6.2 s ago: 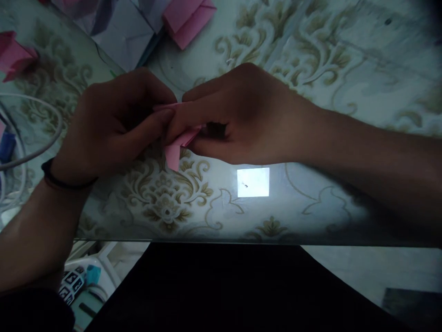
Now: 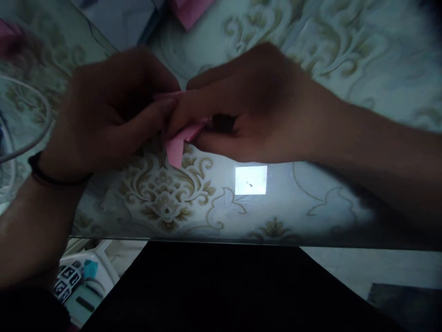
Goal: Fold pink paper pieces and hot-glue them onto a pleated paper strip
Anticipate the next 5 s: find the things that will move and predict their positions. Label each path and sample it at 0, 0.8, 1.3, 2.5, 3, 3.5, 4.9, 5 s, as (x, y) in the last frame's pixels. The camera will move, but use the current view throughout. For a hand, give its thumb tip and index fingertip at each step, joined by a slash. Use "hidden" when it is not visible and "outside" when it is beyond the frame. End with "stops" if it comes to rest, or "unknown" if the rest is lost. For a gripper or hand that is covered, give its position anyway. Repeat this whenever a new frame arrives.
folded pink paper piece: (178, 137) (171, 138) (170, 139) (171, 137) stops
left hand: (184, 107)/(175, 99) (163, 102)/(168, 113) (162, 103)/(168, 113) (161, 103)/(168, 111) (163, 102)/(169, 112) (164, 104)/(169, 112) (166, 106)/(170, 108) (166, 106)/(170, 107)
right hand: (188, 134)/(170, 149) (185, 134)/(167, 142) (184, 134)/(166, 140) (184, 132)/(164, 139) (184, 132)/(166, 139) (183, 133)/(169, 140) stops

